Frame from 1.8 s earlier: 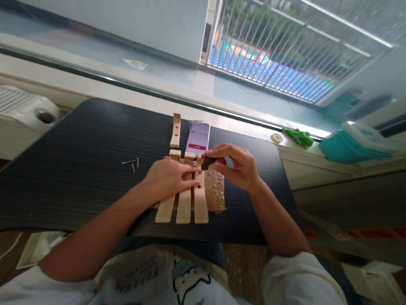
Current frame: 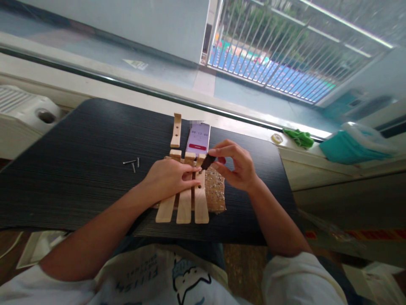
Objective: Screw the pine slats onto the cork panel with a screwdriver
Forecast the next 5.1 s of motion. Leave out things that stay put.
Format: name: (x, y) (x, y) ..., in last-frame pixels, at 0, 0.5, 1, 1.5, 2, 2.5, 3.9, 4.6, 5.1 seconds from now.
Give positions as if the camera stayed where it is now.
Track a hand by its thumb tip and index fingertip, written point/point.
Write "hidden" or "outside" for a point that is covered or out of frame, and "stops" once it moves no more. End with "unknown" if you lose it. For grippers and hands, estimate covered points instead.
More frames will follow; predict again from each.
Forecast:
right hand: (211, 164)/(208, 155) (211, 166)/(204, 155) (211, 166)/(206, 155) (208, 167)/(208, 155) (205, 167)/(213, 157) (203, 166)/(213, 155) (212, 165)/(202, 157) (208, 164)/(208, 153) (207, 166)/(214, 156)

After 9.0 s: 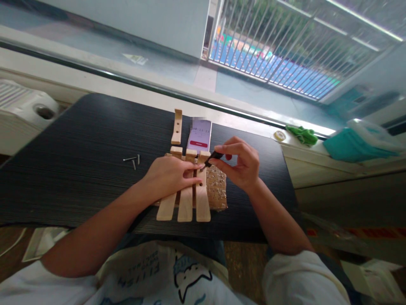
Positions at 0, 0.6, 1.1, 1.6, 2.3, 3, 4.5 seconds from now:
right hand: (209, 160)/(214, 153) (218, 160)/(214, 155) (215, 160)/(207, 152) (212, 160)/(210, 151) (209, 162)/(212, 153) (210, 158)/(214, 153) (217, 161)/(215, 152)

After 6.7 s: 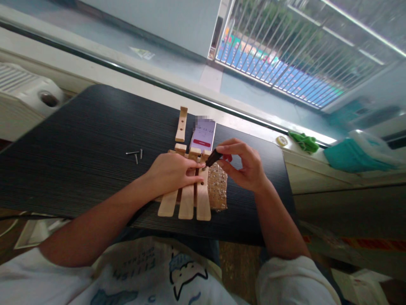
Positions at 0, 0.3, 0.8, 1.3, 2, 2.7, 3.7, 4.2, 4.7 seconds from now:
right hand: (220, 162)/(217, 153) (220, 163)/(221, 156) (219, 164)/(210, 154) (215, 164)/(214, 151) (211, 165)/(218, 152) (209, 162)/(220, 152) (218, 163)/(209, 154) (214, 164)/(213, 151) (210, 165)/(216, 152)

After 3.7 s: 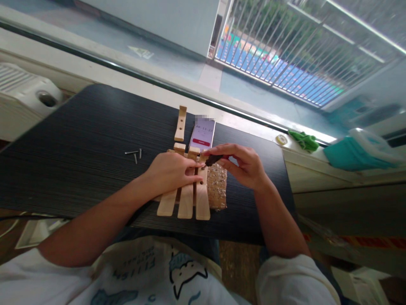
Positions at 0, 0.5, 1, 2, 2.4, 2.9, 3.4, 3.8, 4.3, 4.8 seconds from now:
right hand: (217, 162)/(208, 153) (213, 163)/(212, 150) (209, 165)/(215, 151) (209, 163)/(217, 151) (218, 161)/(213, 151) (219, 160)/(215, 148) (217, 159)/(209, 147) (216, 160)/(211, 148) (212, 162)/(212, 148) (211, 158)/(215, 149)

